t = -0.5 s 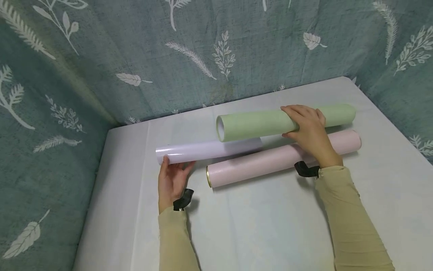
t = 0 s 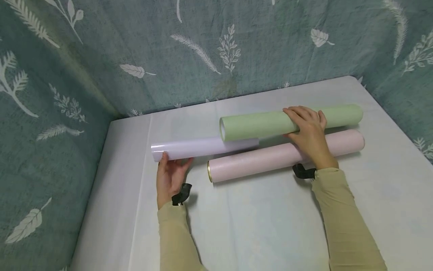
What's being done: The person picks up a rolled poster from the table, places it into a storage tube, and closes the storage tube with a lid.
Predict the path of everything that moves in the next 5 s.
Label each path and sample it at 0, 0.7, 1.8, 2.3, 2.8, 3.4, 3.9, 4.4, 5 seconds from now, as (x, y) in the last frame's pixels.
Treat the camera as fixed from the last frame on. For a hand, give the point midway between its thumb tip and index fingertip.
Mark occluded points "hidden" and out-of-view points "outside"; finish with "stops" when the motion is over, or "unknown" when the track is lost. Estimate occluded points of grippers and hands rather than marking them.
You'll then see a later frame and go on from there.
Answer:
rolled lavender-white poster: (204, 148) (201, 147) (184, 151) (173, 155) (168, 155) (162, 155) (166, 148) (171, 146) (171, 146)
left hand: (164, 149) (166, 147) (147, 152) (137, 157) (131, 160) (125, 161) (128, 159) (135, 156) (137, 155)

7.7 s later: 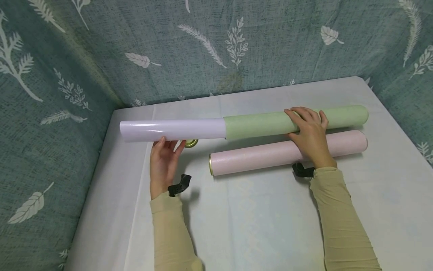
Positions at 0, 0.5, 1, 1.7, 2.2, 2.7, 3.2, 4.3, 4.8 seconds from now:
rolled lavender-white poster: (175, 129) (175, 133) (176, 132) (178, 132) (179, 132) (180, 132) (181, 132) (184, 133) (185, 133)
left hand: (162, 135) (154, 133) (158, 133) (157, 133) (153, 133) (148, 134) (145, 134) (148, 132) (150, 132)

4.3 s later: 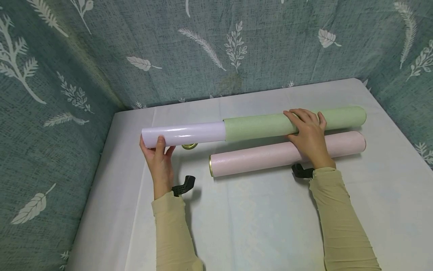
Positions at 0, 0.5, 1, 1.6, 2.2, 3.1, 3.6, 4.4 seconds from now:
rolled lavender-white poster: (184, 135) (185, 134) (186, 134) (187, 135) (189, 134) (191, 134) stops
left hand: (149, 134) (151, 134) (153, 134) (155, 134) (157, 134) (161, 133) (162, 133) (164, 134)

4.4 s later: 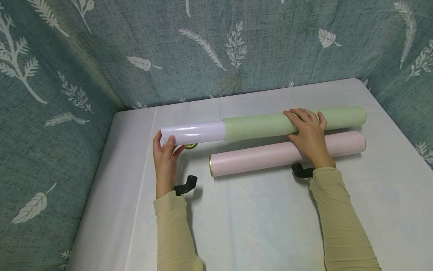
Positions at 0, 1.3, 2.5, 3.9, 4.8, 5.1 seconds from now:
rolled lavender-white poster: (194, 133) (198, 133) (202, 132) (207, 133) (209, 133) (210, 132)
left hand: (164, 133) (170, 134) (174, 133) (184, 132) (189, 132) (191, 134)

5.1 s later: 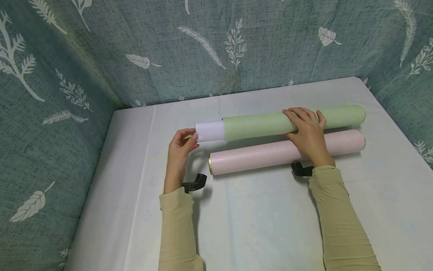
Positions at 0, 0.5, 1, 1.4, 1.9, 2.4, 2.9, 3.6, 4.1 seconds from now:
rolled lavender-white poster: (210, 131) (212, 132) (214, 131) (215, 131) (217, 131) (220, 130) (222, 128) hidden hidden
left hand: (190, 133) (196, 136) (201, 138) (205, 139) (209, 138) (213, 141) (218, 143) stops

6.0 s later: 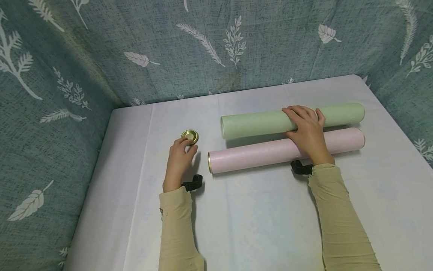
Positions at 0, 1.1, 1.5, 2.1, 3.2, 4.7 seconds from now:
round gold lid: (190, 137) (196, 151) (196, 152) (196, 150) (192, 147) (192, 145)

